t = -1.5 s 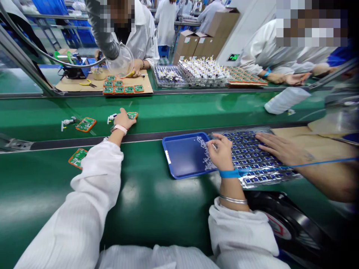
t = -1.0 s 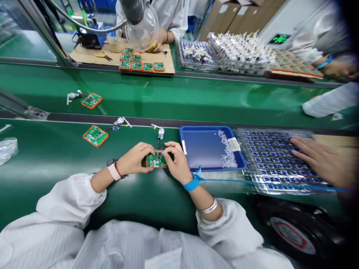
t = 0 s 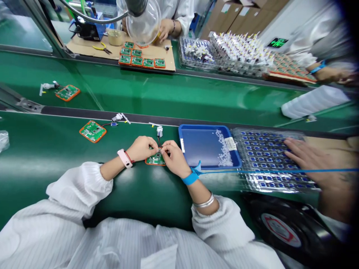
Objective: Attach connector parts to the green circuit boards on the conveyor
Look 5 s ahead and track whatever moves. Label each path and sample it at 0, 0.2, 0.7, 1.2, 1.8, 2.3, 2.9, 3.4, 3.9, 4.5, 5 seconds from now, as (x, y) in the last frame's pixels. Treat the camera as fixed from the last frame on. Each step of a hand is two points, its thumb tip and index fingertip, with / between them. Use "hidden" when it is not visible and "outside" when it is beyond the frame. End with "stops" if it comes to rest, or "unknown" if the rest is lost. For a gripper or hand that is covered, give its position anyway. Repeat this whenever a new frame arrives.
green circuit board with orange rim: (155, 158) (157, 158) (159, 156) (156, 156) (155, 158) (160, 169) (144, 102) (31, 93) stops
green circuit board with orange rim: hidden hidden (165, 124) (165, 124) (165, 124) (165, 124) (165, 124) (158, 137) (154, 159) (154, 159) (158, 157)
left hand: (156, 150)/(158, 153) (157, 150)/(157, 150) (158, 151)/(159, 150) (160, 149)/(160, 151) (158, 150)/(158, 153) (159, 176)/(163, 151) (152, 110)/(148, 101) (160, 146)/(160, 131) (157, 151)/(158, 153) stops
right hand: (161, 151)/(161, 155) (170, 147)/(168, 151) (222, 140)/(220, 142) (185, 143)/(184, 147) (162, 151)/(161, 155) (226, 139)/(224, 141) (223, 141)/(220, 143) (212, 139)/(211, 142) (160, 152)/(159, 154) (163, 151)/(162, 155) (227, 143)/(226, 145)

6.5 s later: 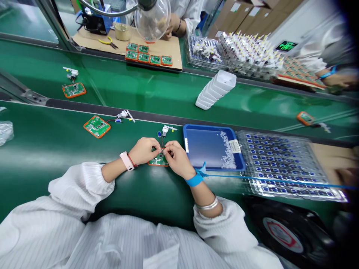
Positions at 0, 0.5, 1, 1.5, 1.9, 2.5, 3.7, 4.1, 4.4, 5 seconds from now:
green circuit board with orange rim: (158, 158) (170, 131) (134, 93) (69, 81) stops
green circuit board with orange rim: (97, 126) (97, 126) (97, 126) (126, 151) (152, 163) (154, 164) (159, 155) (156, 158) (156, 158) (181, 135)
left hand: (160, 150)/(160, 154) (166, 139)/(165, 118) (132, 103)/(129, 90) (130, 161)/(131, 138) (158, 165)/(159, 157) (155, 156)/(156, 160) (161, 164)/(162, 152) (160, 153)/(161, 154) (158, 152)/(159, 155) (162, 142)/(161, 121)
right hand: (164, 152)/(163, 157) (230, 142)/(228, 145) (227, 144)/(226, 146) (180, 146)/(179, 149) (161, 156)/(160, 159) (160, 158)/(160, 162) (211, 135)/(210, 138) (163, 152)/(162, 156) (164, 152)/(164, 157) (227, 148)/(227, 147)

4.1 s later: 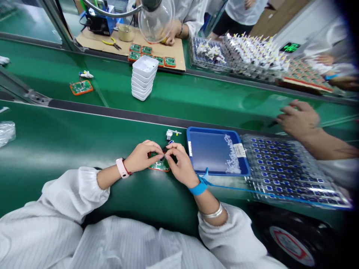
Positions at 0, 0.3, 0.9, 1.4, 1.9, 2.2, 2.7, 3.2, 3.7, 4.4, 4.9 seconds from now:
green circuit board with orange rim: (160, 164) (160, 164) (191, 142) (159, 93) (235, 102) stops
left hand: (163, 156)/(163, 157) (161, 155)/(162, 158) (166, 145)/(164, 124) (160, 101)/(153, 88) (237, 172)/(249, 174) (238, 171)/(243, 174) (241, 169)/(241, 171) (229, 153)/(229, 154) (215, 160)/(222, 158) (210, 155)/(216, 147) (216, 151)/(216, 148)
right hand: (166, 156)/(165, 159) (167, 155)/(166, 160) (232, 152)/(232, 151) (241, 162)/(241, 162) (288, 158)/(275, 158) (280, 156)/(270, 157) (279, 156)/(269, 157) (272, 155)/(264, 157) (233, 156)/(227, 151) (212, 170)/(217, 173) (219, 171)/(220, 174)

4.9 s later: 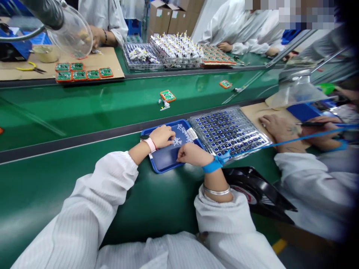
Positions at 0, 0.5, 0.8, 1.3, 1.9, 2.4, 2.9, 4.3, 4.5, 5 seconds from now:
green circuit board with orange rim: (168, 96) (168, 96) (168, 96) (168, 96) (168, 96) (168, 96) (112, 105) (119, 177) (117, 181) (116, 183)
left hand: (172, 143)/(171, 141) (177, 148)/(172, 145) (171, 141)/(167, 140) (167, 137)/(168, 139) (153, 115)/(150, 118) (132, 112)/(124, 108) (115, 106)/(104, 102) (124, 186)/(124, 167) (125, 180)/(126, 171) (123, 172)/(125, 173)
right hand: (179, 160)/(180, 162) (183, 156)/(190, 155) (179, 150)/(188, 151) (179, 144)/(173, 143) (175, 144)/(169, 141) (169, 143)/(166, 143) (171, 141)/(170, 142) (179, 139)/(180, 141) (148, 154)/(149, 156) (126, 170)/(127, 174)

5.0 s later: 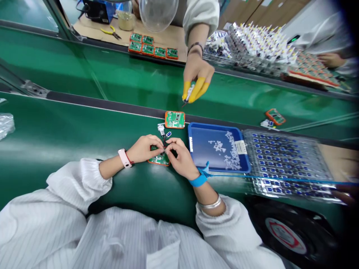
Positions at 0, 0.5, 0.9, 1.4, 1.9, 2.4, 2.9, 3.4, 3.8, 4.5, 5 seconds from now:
green circuit board with orange rim: (159, 157) (165, 156) (176, 153) (173, 155) (165, 157) (171, 160) (173, 133) (154, 89) (72, 60) stops
green circuit board with orange rim: (175, 120) (175, 120) (175, 120) (175, 120) (175, 120) (175, 120) (175, 120) (175, 120) (169, 133) (161, 154) (163, 153)
left hand: (163, 151)/(164, 153) (162, 150)/(161, 151) (164, 165)/(164, 149) (165, 157)/(165, 150) (164, 151)/(165, 153) (162, 152)/(162, 152) (164, 138)/(162, 118) (165, 107)/(157, 93) (167, 143)/(169, 128) (162, 147)/(162, 149) (163, 147)/(164, 145)
right hand: (167, 151)/(167, 154) (168, 150)/(167, 154) (222, 140)/(221, 143) (213, 141)/(212, 144) (167, 150)/(167, 153) (168, 151)/(167, 155) (215, 141)/(215, 144) (215, 142)/(213, 144) (185, 147)/(183, 150) (168, 148)/(167, 152) (215, 141)/(214, 144)

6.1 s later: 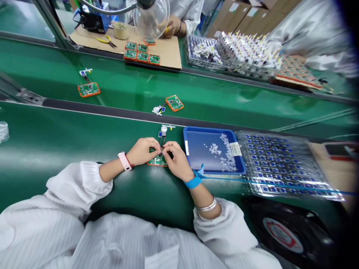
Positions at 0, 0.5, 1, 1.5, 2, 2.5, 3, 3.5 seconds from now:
green circuit board with orange rim: (158, 158) (160, 156) (131, 67) (114, 83) stops
green circuit board with orange rim: (174, 103) (174, 103) (174, 103) (158, 93) (178, 139) (162, 160) stops
left hand: (160, 151)/(161, 154) (160, 168)/(165, 148) (129, 82)/(117, 65) (150, 100)/(141, 103) (153, 130)/(153, 128) (162, 154)/(163, 156) (162, 159)/(161, 153) (163, 171)/(167, 151)
right hand: (164, 151)/(164, 155) (197, 144)/(195, 147) (209, 145)/(207, 147) (209, 145)/(207, 148) (188, 148)/(186, 151) (166, 154)/(165, 157) (177, 150)/(175, 153) (207, 144)/(206, 146)

